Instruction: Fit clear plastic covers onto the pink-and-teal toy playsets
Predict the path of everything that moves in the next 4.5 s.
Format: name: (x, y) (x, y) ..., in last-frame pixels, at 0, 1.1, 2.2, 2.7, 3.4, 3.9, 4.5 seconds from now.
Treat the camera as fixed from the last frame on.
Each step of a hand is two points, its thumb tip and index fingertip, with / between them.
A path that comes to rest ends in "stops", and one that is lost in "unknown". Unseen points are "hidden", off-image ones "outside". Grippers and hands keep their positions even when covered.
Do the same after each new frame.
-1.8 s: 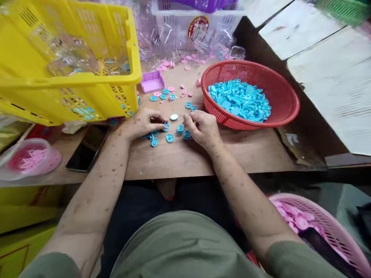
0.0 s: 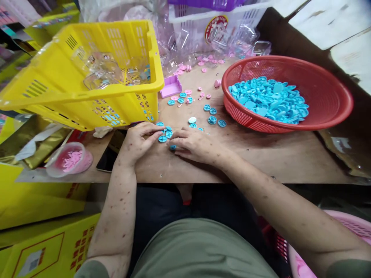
teal oval toy piece: (168, 133) (163, 131) hidden (168, 135) (167, 130) (163, 134) (157, 139)
left hand: (163, 132)/(165, 130) (162, 138)/(165, 140) (185, 157)/(190, 149) (164, 133)/(164, 134) (162, 132)/(166, 129) (162, 135)/(164, 134) (163, 140)/(164, 136)
right hand: (174, 151)/(166, 149) (168, 130)/(166, 130) (189, 139)/(186, 138) (189, 143)/(186, 140) (190, 143)/(186, 139) (165, 129)/(162, 128) (175, 126)/(165, 122)

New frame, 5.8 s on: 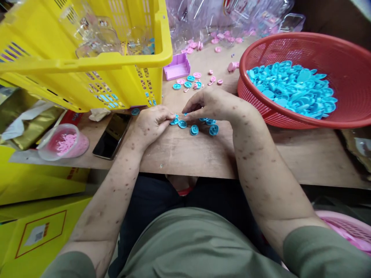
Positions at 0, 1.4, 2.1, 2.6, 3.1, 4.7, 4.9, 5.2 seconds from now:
left hand: (170, 120)/(175, 121) (167, 122)/(175, 122) (171, 127)/(177, 122) stops
right hand: (181, 122)/(184, 117) (181, 124)/(177, 121) (180, 127)/(181, 123) (182, 122)/(178, 116) (212, 51)/(198, 64) unknown

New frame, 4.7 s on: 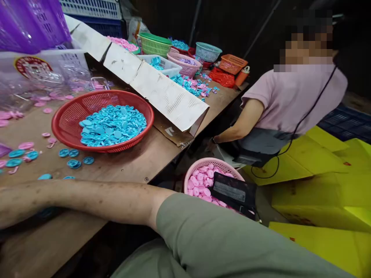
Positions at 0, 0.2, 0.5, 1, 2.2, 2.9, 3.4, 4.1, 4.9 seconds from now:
handful of teal plastic pieces: hidden hidden hidden hidden hidden hidden (119, 101) (92, 96) (96, 177)

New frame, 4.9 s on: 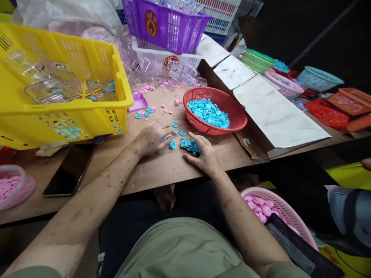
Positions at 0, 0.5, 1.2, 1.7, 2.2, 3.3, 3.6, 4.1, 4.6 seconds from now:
handful of teal plastic pieces: (190, 146) (194, 146) (193, 141) (197, 149) (199, 150) (202, 150) (211, 152) stops
left hand: (172, 137)/(176, 135) (182, 141)/(186, 136) (191, 154)/(193, 148) (180, 144)/(183, 142) (185, 155)/(192, 149) (189, 149)/(193, 149) (196, 149)/(199, 150) stops
right hand: (185, 153)/(187, 133) (200, 153)/(200, 139) (193, 155)/(189, 150) (287, 74)/(290, 65) (205, 153)/(205, 141) (211, 155)/(207, 150) (211, 156)/(207, 152) (205, 157)/(202, 153) (204, 156)/(202, 153)

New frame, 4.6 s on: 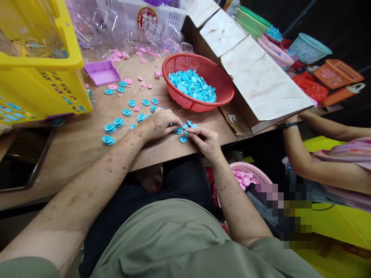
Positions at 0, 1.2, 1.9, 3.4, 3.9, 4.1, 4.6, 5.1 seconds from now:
handful of teal plastic pieces: (186, 128) (181, 120) (181, 120) hidden hidden hidden hidden hidden
left hand: (177, 127)/(181, 129) (176, 129)/(178, 130) (165, 145)/(165, 146) (148, 102)/(149, 97) (142, 95)/(150, 96) (144, 99)/(151, 99) (146, 103)/(149, 102) (146, 101)/(148, 99)
right hand: (187, 134)/(185, 132) (186, 143)/(182, 143) (184, 141)/(181, 134) (176, 121)/(173, 117) (175, 119)/(170, 116) (177, 118)/(171, 113) (176, 118)/(172, 113) (174, 122)/(173, 124)

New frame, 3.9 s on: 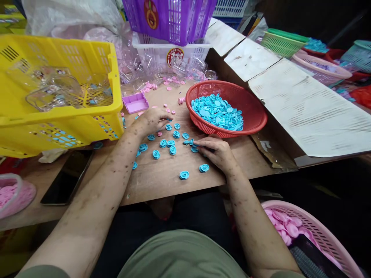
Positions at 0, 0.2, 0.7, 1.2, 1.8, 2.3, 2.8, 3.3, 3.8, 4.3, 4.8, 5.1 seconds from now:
left hand: (166, 121)/(172, 121) (167, 124)/(174, 124) (169, 127)/(171, 126) (168, 126)/(170, 124) (180, 157)/(181, 157) (187, 142)/(187, 144) (182, 134)/(185, 131) (183, 130)/(187, 131) (184, 133)/(189, 133) (182, 135)/(190, 134) stops
right hand: (196, 146)/(191, 143) (198, 145)/(192, 140) (197, 145)/(193, 140) (195, 149)/(193, 151) (191, 152)/(187, 141) (193, 149)/(190, 147) (197, 148)/(194, 147) (197, 147)/(194, 142) (205, 134)/(205, 136) (199, 140)/(197, 139) (199, 143)/(195, 140) (199, 143)/(195, 141)

